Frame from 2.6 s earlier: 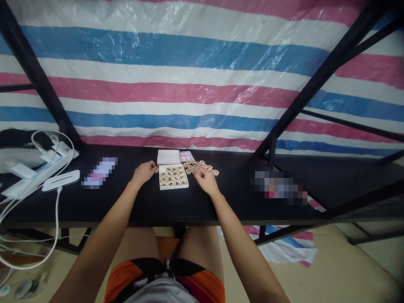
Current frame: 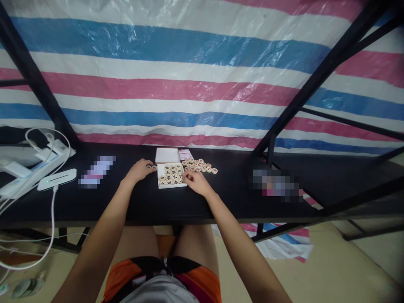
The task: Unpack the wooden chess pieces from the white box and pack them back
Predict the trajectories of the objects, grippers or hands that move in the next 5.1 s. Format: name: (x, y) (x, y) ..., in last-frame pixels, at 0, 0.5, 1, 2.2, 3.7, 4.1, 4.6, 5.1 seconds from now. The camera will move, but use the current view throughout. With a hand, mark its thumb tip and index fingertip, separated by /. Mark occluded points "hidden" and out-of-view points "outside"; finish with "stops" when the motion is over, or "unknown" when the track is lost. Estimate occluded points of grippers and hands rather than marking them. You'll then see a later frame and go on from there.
round wooden chess piece, black character: hidden hidden (160, 175) (140, 168) hidden hidden (142, 167) (142, 167)
left hand: (155, 169)/(153, 166) (155, 167)/(153, 165) (166, 181)/(163, 178) (141, 166)/(141, 165) (150, 171)/(152, 171) (162, 170)/(161, 172) (170, 174)/(172, 171) (166, 170)/(168, 171)

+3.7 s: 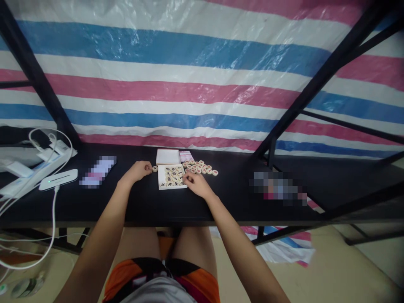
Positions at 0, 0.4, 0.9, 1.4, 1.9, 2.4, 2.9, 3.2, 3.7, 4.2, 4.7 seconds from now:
round wooden chess piece, black character: hidden hidden hidden (167, 169) (167, 170) (150, 156) (135, 167) stops
left hand: (151, 172)/(152, 172) (163, 171)/(161, 173) (170, 174)/(172, 172) (166, 171)/(169, 172) (169, 171)/(169, 171) (151, 156)/(153, 154) (136, 166)/(136, 164) (137, 165)/(137, 164) (168, 173)/(165, 172) (171, 176)/(171, 175) (172, 176)/(174, 175)

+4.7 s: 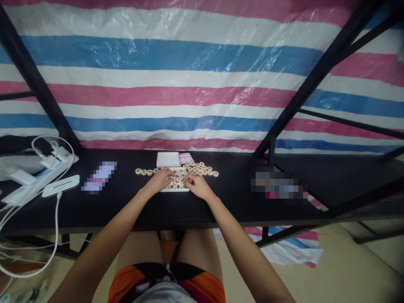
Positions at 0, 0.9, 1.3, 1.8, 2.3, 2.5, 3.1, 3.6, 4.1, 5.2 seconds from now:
round wooden chess piece, black character: (172, 176) (130, 168) stops
left hand: (173, 178)/(175, 177) (130, 168)/(130, 165) (133, 169)/(133, 166) (153, 176)/(150, 165) (152, 172)/(149, 165) (156, 173)/(155, 166) (156, 173)/(160, 174) (170, 180)/(169, 178) (171, 184)/(171, 182) (171, 185)/(173, 182)

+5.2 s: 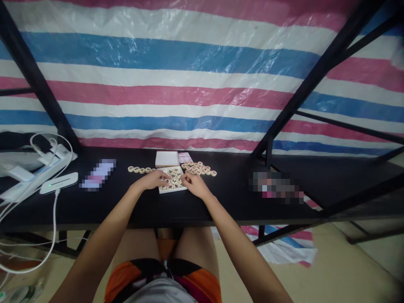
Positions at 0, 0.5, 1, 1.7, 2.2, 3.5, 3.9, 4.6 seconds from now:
round wooden chess piece, black character: (167, 179) (165, 175) (153, 175) hidden hidden (153, 175) stops
round wooden chess piece, black character: hidden hidden hidden hidden (166, 184) (148, 176) stops
left hand: (169, 184)/(171, 182) (168, 179)/(166, 178) (154, 176)/(153, 175) (160, 177)/(162, 178) (170, 186)/(170, 185) (151, 177)/(149, 183) (156, 178)/(152, 183) (168, 187)/(167, 189)

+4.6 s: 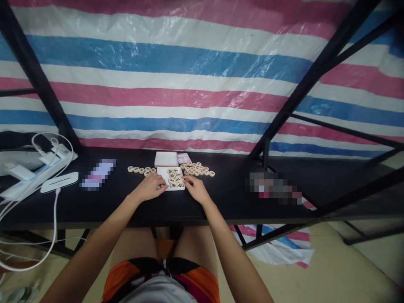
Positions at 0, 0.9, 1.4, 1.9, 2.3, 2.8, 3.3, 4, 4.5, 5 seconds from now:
round wooden chess piece, black character: (161, 183) (140, 172) stops
left hand: (168, 186)/(166, 189) (144, 170)/(144, 168) (142, 172)/(138, 176) (144, 176)/(142, 177) (155, 176)/(155, 177) (173, 190)/(174, 185) (174, 189)/(175, 184) (173, 188)/(171, 186) (170, 185)/(169, 187) (172, 191)/(176, 185)

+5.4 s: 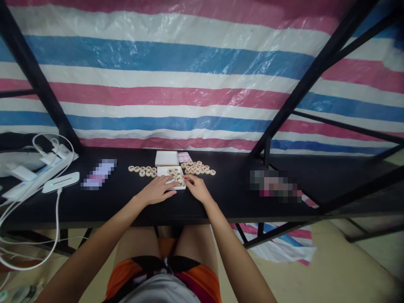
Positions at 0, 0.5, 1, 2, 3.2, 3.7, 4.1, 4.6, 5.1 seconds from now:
round wooden chess piece, black character: (170, 181) (164, 184) (160, 184) (134, 172) stops
round wooden chess piece, black character: hidden (171, 185) (171, 185) (171, 185) (171, 185) (127, 167) (128, 172) stops
left hand: (175, 192)/(179, 184) (169, 184)/(166, 187) (167, 187)/(163, 189) (134, 169)/(132, 172) (175, 188)/(177, 188) (128, 164)/(130, 164) (128, 170)/(126, 172) (129, 168)/(128, 168) (173, 186)/(178, 183)

